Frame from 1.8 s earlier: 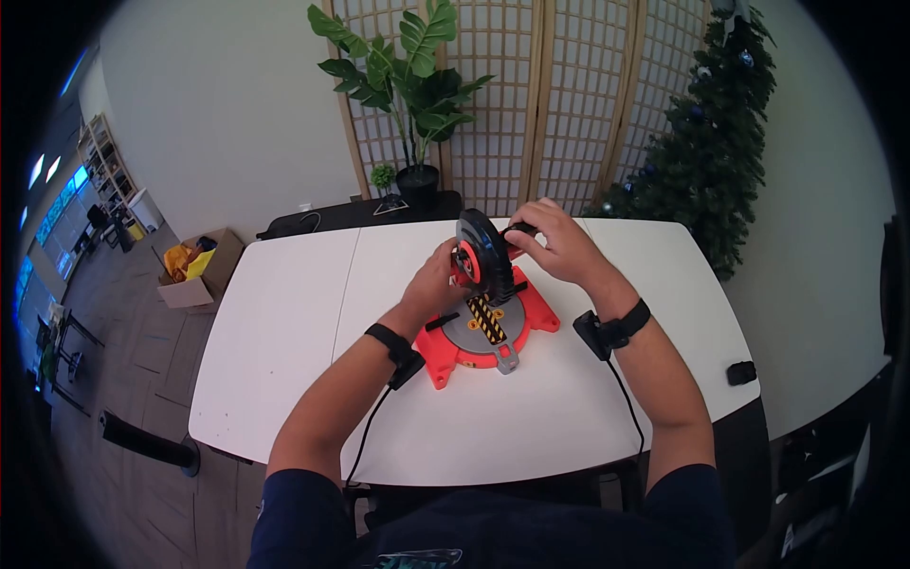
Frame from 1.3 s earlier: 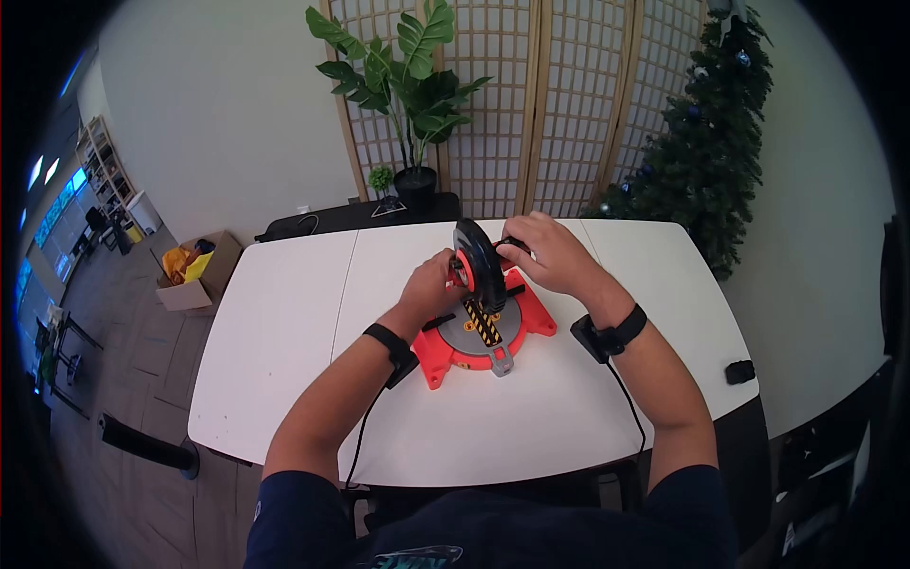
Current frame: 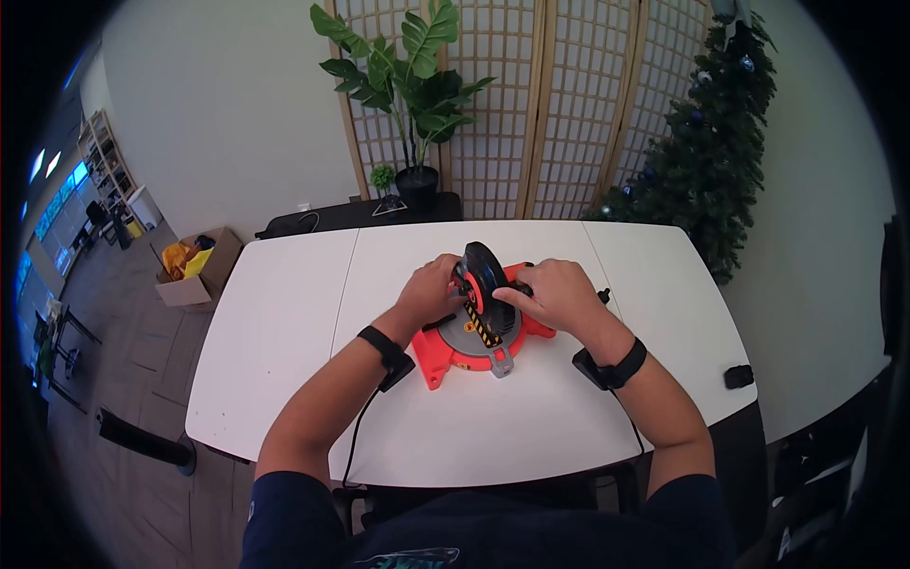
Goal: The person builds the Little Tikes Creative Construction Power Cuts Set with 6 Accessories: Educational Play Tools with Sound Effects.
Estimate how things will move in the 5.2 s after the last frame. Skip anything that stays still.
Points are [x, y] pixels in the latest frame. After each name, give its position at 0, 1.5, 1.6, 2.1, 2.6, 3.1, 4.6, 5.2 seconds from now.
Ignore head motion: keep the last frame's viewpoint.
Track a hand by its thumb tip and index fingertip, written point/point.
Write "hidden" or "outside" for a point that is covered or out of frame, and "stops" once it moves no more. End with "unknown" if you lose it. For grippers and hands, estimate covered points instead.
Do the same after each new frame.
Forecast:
orange toy miter saw: [483, 309] [482, 317] [481, 315] [481, 312] [484, 308] [483, 306] [484, 291] [483, 290]
small black screw knob: [604, 296] [604, 296] [604, 296] [604, 296] [602, 297] [601, 297] [512, 369] [511, 367]
left hand: [463, 297]/[459, 263] [447, 299]/[465, 256] [447, 298]/[465, 255] [451, 299]/[465, 261] [464, 327]/[432, 279] [453, 367]/[425, 312] [444, 348]/[429, 294] [445, 346]/[431, 293]
right hand: [496, 292]/[522, 287] [501, 340]/[532, 325] [502, 333]/[533, 322] [518, 316]/[528, 294] [536, 252]/[537, 230] [588, 301]/[601, 277] [512, 377]/[517, 372] [503, 368]/[512, 365]

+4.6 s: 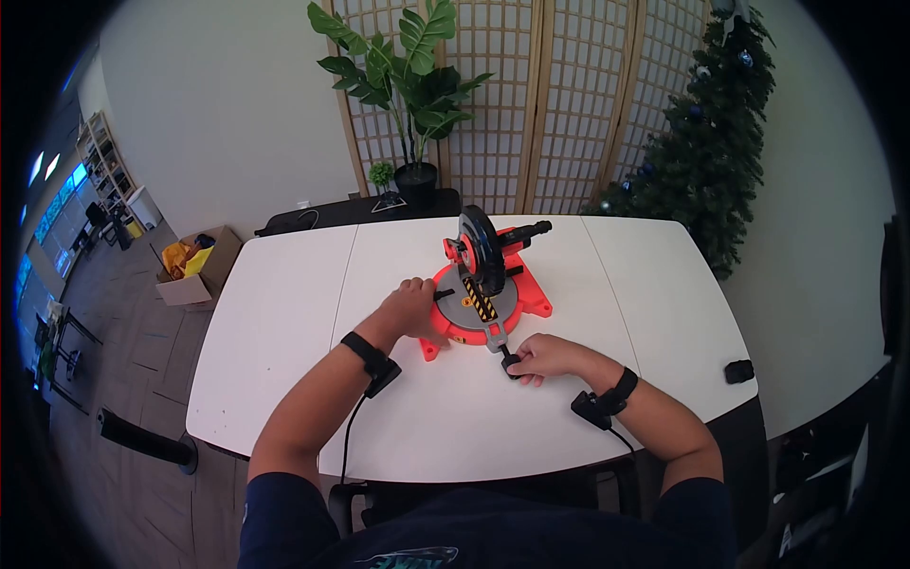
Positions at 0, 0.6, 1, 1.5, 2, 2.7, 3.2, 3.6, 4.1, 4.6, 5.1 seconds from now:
right hand: [510, 370]/[515, 366] [501, 361]/[510, 359] [500, 353]/[511, 349] [499, 365]/[513, 348] stops

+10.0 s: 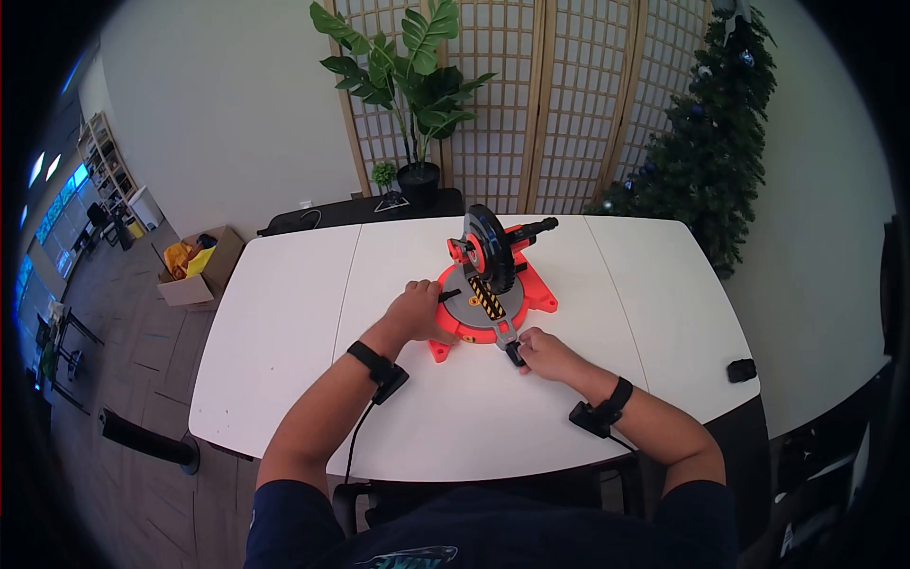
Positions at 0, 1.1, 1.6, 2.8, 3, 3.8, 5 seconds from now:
orange toy miter saw: [488, 283] [488, 283] [488, 282] [487, 283] [486, 284] [488, 297] [492, 312]
small black screw knob: [516, 354] [518, 351] [519, 351] [515, 354] [513, 356] [504, 372] [496, 395]
left hand: [451, 340]/[435, 286] [454, 339]/[430, 293] [454, 340]/[431, 293] [450, 338]/[433, 289] [450, 338]/[432, 291] [444, 345]/[439, 290] [442, 355]/[447, 301]
right hand: [513, 346]/[520, 350] [511, 361]/[527, 347] [512, 360]/[530, 351] [504, 346]/[511, 359] [507, 342]/[515, 360] [546, 330]/[537, 270] [545, 348]/[527, 295]

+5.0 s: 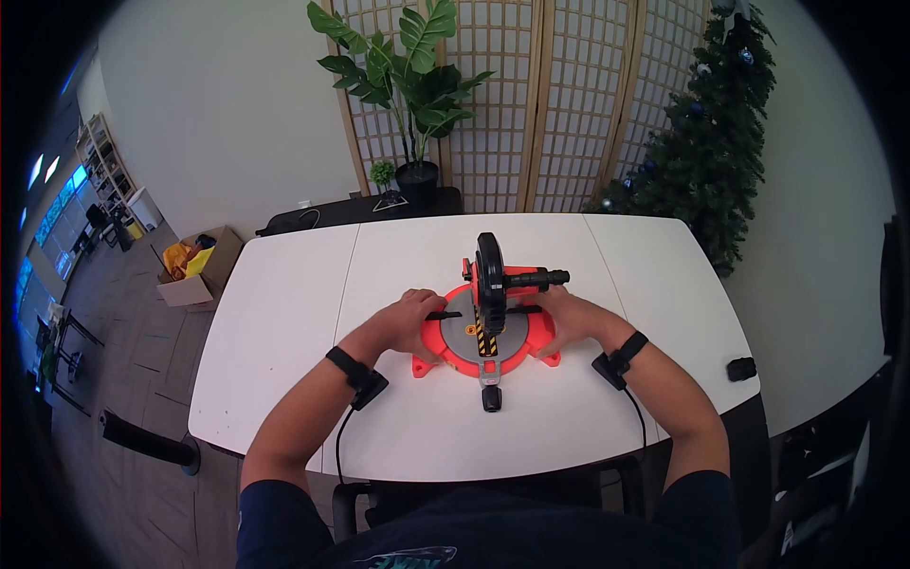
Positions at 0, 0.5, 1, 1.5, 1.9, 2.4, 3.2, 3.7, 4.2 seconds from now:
black rectangular device: [741, 368] [741, 368] [741, 368] [741, 368] [741, 368] [736, 371] [736, 361] [715, 311] [681, 270]
left hand: [438, 359]/[443, 304] [436, 360]/[441, 300] [408, 335]/[407, 315] [323, 348]/[317, 337] [277, 370]/[264, 365] [253, 383]/[243, 378] [251, 391]/[237, 376] [247, 365]/[234, 346] [256, 331]/[246, 281]
right hand: [541, 352]/[523, 298] [540, 353]/[522, 298] [564, 335]/[557, 305] [645, 317]/[652, 313] [711, 322]/[712, 321] [743, 354]/[744, 348] [735, 377]/[745, 359] [720, 334]/[728, 303] [688, 289]/[688, 228]

